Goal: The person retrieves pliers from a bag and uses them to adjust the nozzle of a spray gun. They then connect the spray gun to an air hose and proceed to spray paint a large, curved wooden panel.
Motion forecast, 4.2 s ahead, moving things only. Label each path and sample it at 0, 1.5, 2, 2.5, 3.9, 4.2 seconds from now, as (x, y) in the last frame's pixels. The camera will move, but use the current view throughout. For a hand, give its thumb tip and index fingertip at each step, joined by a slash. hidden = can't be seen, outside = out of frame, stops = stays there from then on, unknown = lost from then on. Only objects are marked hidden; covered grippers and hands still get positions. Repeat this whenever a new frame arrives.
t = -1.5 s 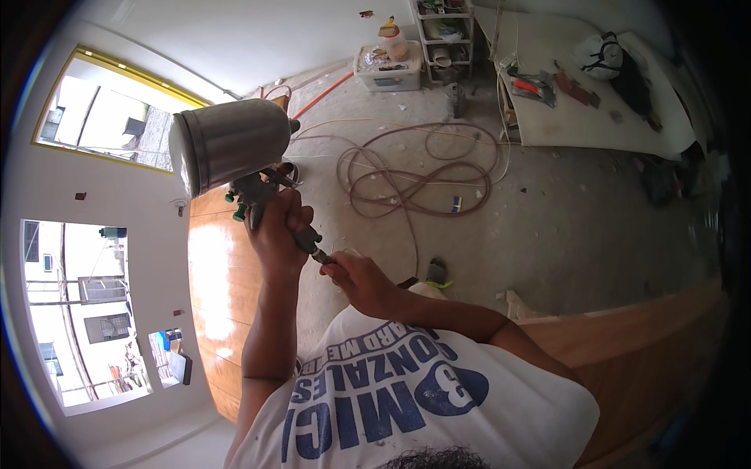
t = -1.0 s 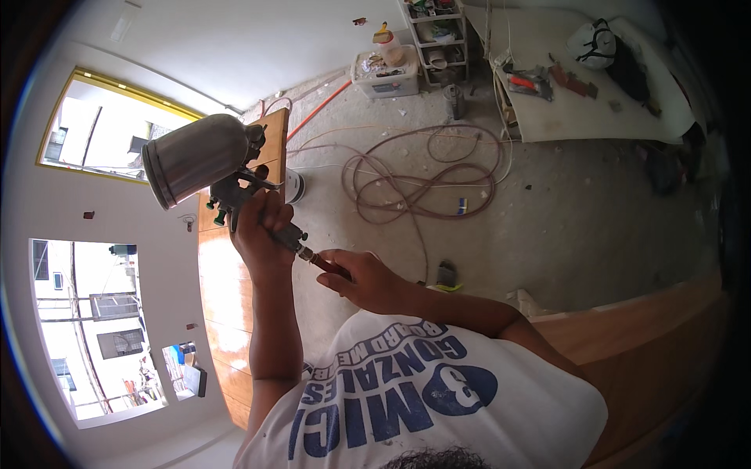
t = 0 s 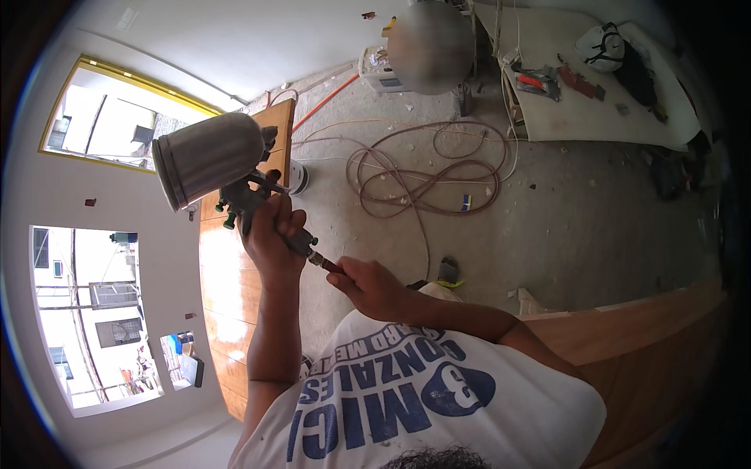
metal spray gun with cup: (235, 188) (233, 181) (232, 181) (243, 172) (319, 97) (346, 76)
long reddish air hose: (334, 270) (329, 256) (330, 255) (337, 253) (374, 209) (390, 194)
left hand: (272, 197)/(275, 173) (269, 188)/(266, 178) (267, 187)/(270, 177) (277, 184)/(278, 165) (341, 108)/(342, 100) (359, 87)/(360, 81)
right hand: (330, 276)/(345, 280) (329, 268)/(330, 260) (330, 269)/(325, 258) (330, 264)/(332, 257) (350, 162)/(355, 171) (365, 131)/(366, 144)

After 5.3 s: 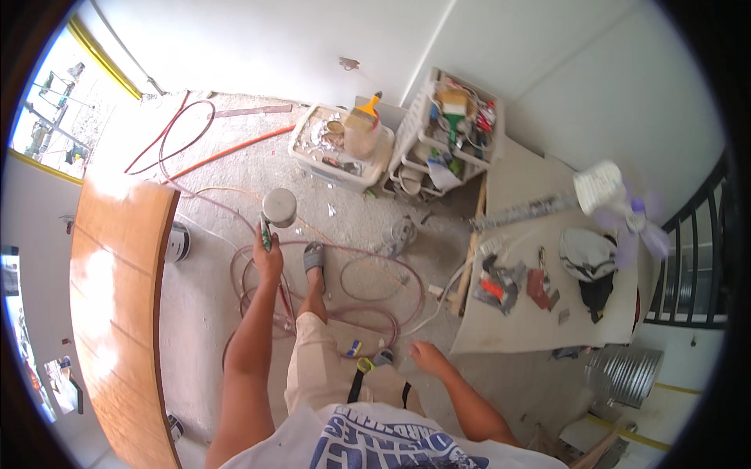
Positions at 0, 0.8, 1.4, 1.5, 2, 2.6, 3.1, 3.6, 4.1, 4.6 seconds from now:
metal spray gun with cup: (272, 219) (306, 129) (302, 47) (294, 43) outside outside (263, 9) (315, 118) (327, 134) (330, 134)
long reddish air hose: (285, 299) (285, 299) (285, 299) (285, 299) (398, 200) (399, 181) (385, 195) (335, 243) stops
left hand: (274, 233)/(259, 220) (304, 162)/(292, 144) (289, 83)/(300, 76) (286, 85)/(294, 76) (331, 169)/(348, 151) (307, 133)/(317, 122) (301, 160)/(302, 148) (299, 298)/(294, 289) (314, 322)/(309, 311) (306, 294)/(304, 288)
right hand: (410, 351)/(411, 345) (347, 231)/(349, 232) (306, 103)/(326, 82) (300, 93)/(318, 67) (276, 32)/(295, 26) (240, 10)/(256, 9) (257, 40)/(269, 38) (306, 143)/(313, 140) (315, 151)/(323, 152) (317, 153)/(326, 152)

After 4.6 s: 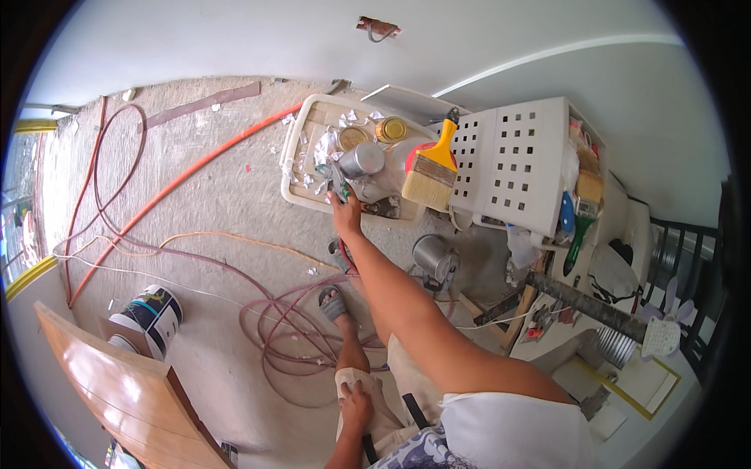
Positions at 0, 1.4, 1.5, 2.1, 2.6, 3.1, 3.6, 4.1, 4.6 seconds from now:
left hand: (367, 395)/(359, 383) (322, 384)/(321, 381) (315, 386)/(310, 382) (518, 360)/(508, 357) (529, 349)/(526, 346) (572, 330)/(572, 327) (600, 312)/(599, 309) (599, 308)/(596, 307) (603, 297)/(601, 295)
right hand: (329, 193)/(339, 183) (408, 414)/(406, 408) (414, 418)/(412, 411) (449, 450)/(442, 445) (535, 385)/(530, 384) (581, 311)/(587, 306) (606, 312)/(604, 316) (615, 302)/(613, 307) (619, 281)/(614, 279)

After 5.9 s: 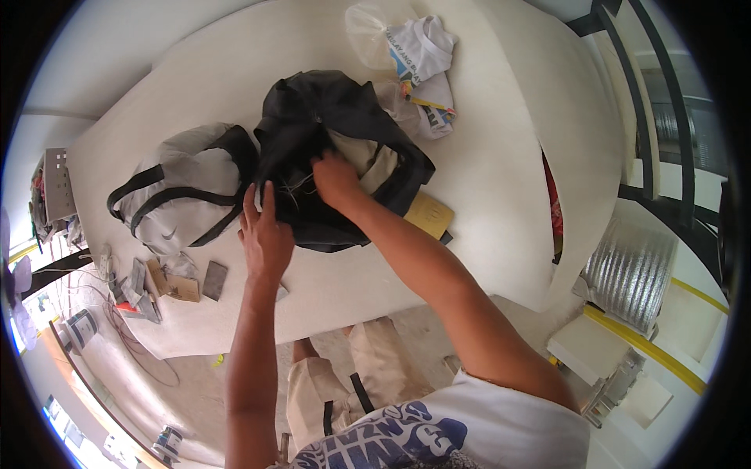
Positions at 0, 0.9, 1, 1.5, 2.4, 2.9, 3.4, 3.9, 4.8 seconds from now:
small black pouch with white cord: (299, 190) (244, 327) (226, 319) (210, 321) (202, 306) (196, 306) (206, 293) (213, 297) (219, 301)
left hand: (276, 220)/(269, 184) (264, 331)/(254, 309) (257, 327)/(244, 306) (226, 324)/(227, 320) (228, 311)/(222, 300) (216, 305)/(210, 299) (217, 303)/(216, 304) (216, 311)/(212, 305) (212, 313)/(207, 320)
right hand: (319, 167)/(322, 163) (268, 326)/(268, 314) (263, 315)/(262, 304) (228, 306)/(249, 301) (226, 302)/(229, 297) (236, 297)/(236, 285) (251, 289)/(238, 279) (235, 305)/(233, 300) (252, 299)/(261, 292)

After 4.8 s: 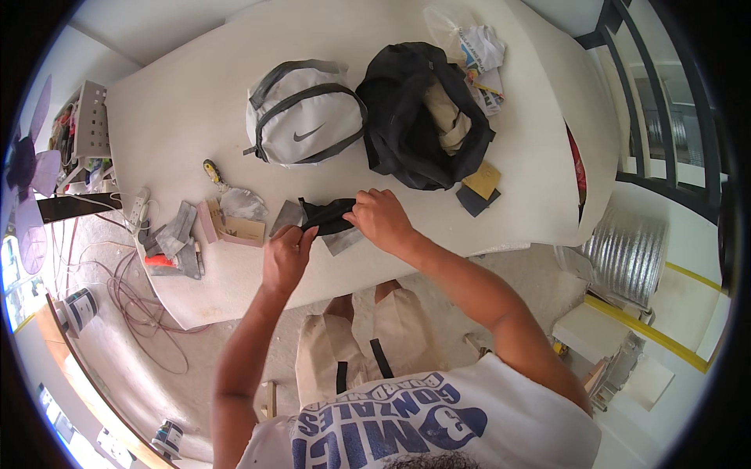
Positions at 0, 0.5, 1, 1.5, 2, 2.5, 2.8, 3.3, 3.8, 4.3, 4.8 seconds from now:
small black pouch with white cord: (327, 216) (324, 225) (337, 216) (327, 231) (382, 217) (383, 222) (389, 214) (399, 228) (399, 228) (399, 228) hidden
dark-handled pliers: hidden hidden hidden hidden hidden (389, 211) (414, 229) (409, 271) (182, 398) (115, 366) (105, 273)
left hand: (312, 232)/(302, 242) (300, 245)/(296, 223) (343, 250)/(344, 223) (363, 240)/(358, 214) (373, 235)/(363, 211) (391, 265)/(375, 238) (380, 236)/(374, 222) (379, 284)/(375, 259) (191, 401)/(182, 378) (143, 396)/(141, 384) (106, 293)/(107, 291)
right hand: (353, 222)/(361, 216) (359, 232)/(353, 208) (360, 225)/(349, 212) (376, 231)/(369, 218) (398, 207)/(399, 215) (394, 203)/(396, 214) (437, 220)/(440, 231) (456, 283)/(445, 285) (207, 407)/(186, 402) (120, 377)/(119, 369) (104, 281)/(110, 277)

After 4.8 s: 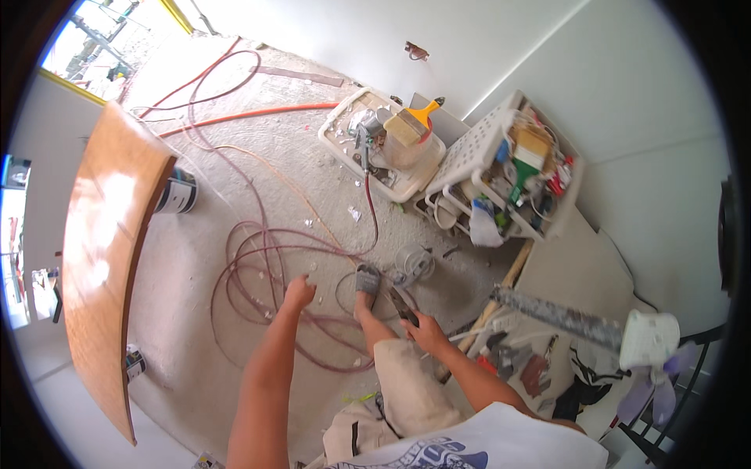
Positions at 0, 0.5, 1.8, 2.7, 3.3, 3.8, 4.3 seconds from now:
metal spray gun with cup: (367, 129) (373, 121) (19, 267) hidden hidden hidden hidden
dark-handled pliers: (402, 308) (429, 319) (193, 416) outside outside (201, 461) outside
left hand: (314, 281)/(307, 273) (373, 148)/(361, 139) (57, 366)/(98, 359) unknown
right hand: (405, 323)/(407, 321) (423, 326)/(425, 328) (237, 438)/(201, 417) outside outside outside/(232, 461) outside

